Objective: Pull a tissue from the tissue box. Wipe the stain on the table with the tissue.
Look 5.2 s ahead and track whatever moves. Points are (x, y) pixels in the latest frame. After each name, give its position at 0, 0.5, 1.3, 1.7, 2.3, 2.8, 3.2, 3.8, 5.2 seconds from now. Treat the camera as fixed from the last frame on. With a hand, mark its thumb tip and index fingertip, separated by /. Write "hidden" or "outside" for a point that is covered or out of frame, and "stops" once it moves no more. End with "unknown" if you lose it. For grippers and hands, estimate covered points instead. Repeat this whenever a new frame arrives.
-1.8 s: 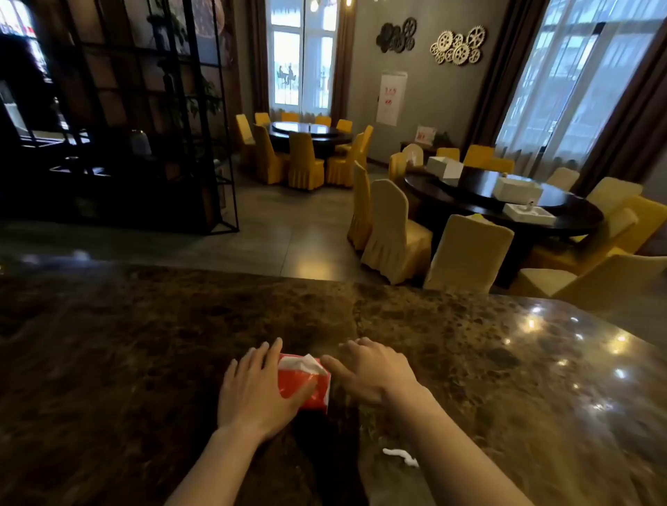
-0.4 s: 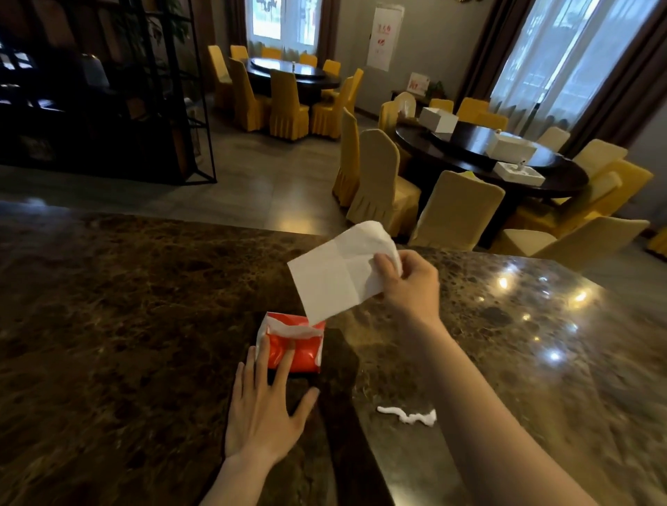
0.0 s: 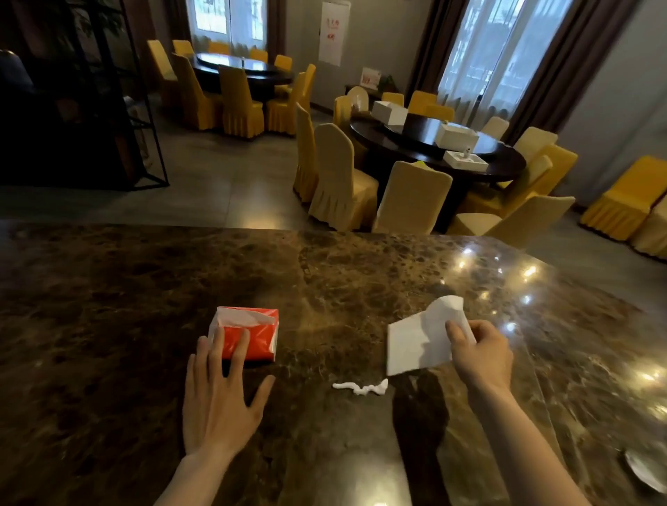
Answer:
white paper tissue: (425, 337) (375, 389) (358, 382) (353, 381) (381, 372) (406, 368) (400, 367) (385, 371) (359, 367)
left hand: (272, 380)/(239, 334) (307, 419)/(288, 376) (320, 428)/(286, 362) stops
right hand: (450, 321)/(451, 327) (327, 403)/(331, 380) (337, 404)/(336, 366) (331, 413)/(321, 374) (395, 375)/(385, 363) (413, 385)/(406, 387) (402, 381)/(401, 384) (393, 385)/(393, 395) (374, 393)/(360, 382)

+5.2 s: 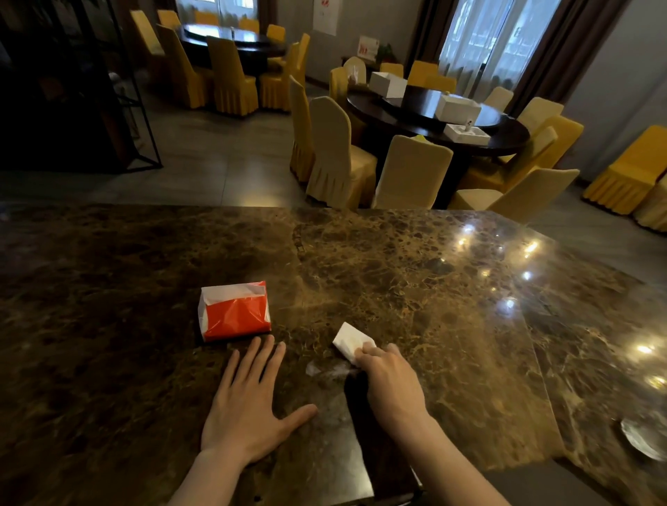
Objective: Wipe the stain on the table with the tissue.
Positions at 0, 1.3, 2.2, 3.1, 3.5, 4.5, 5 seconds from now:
white paper tissue: (353, 342) (310, 356) (366, 353) (327, 362) (299, 367) (367, 352) (371, 357)
left hand: (315, 402)/(280, 336) (312, 408)/(280, 337) (318, 410)/(278, 336) (300, 412)/(254, 342) stops
right hand: (368, 368)/(354, 357) (305, 383)/(294, 372) (355, 388)/(345, 376) (325, 384)/(320, 385) (298, 385)/(289, 384) (366, 362)/(359, 364) (368, 368)/(363, 373)

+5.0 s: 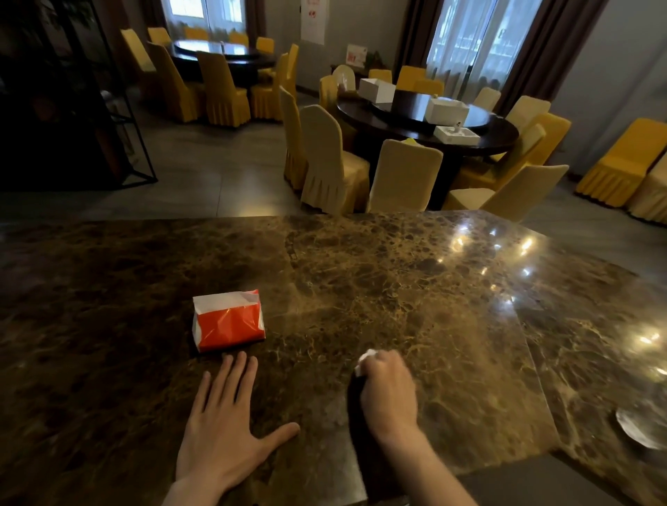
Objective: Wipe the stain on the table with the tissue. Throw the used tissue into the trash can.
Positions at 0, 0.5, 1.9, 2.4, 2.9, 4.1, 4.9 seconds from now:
white paper tissue: (365, 360) (423, 344) (357, 340) (346, 358) (308, 385) (331, 365) outside
right hand: (362, 370)/(357, 376) (421, 357)/(415, 359) (360, 353)/(353, 357) (350, 371)/(340, 375) (313, 404)/(306, 400) (333, 374)/(326, 373) outside

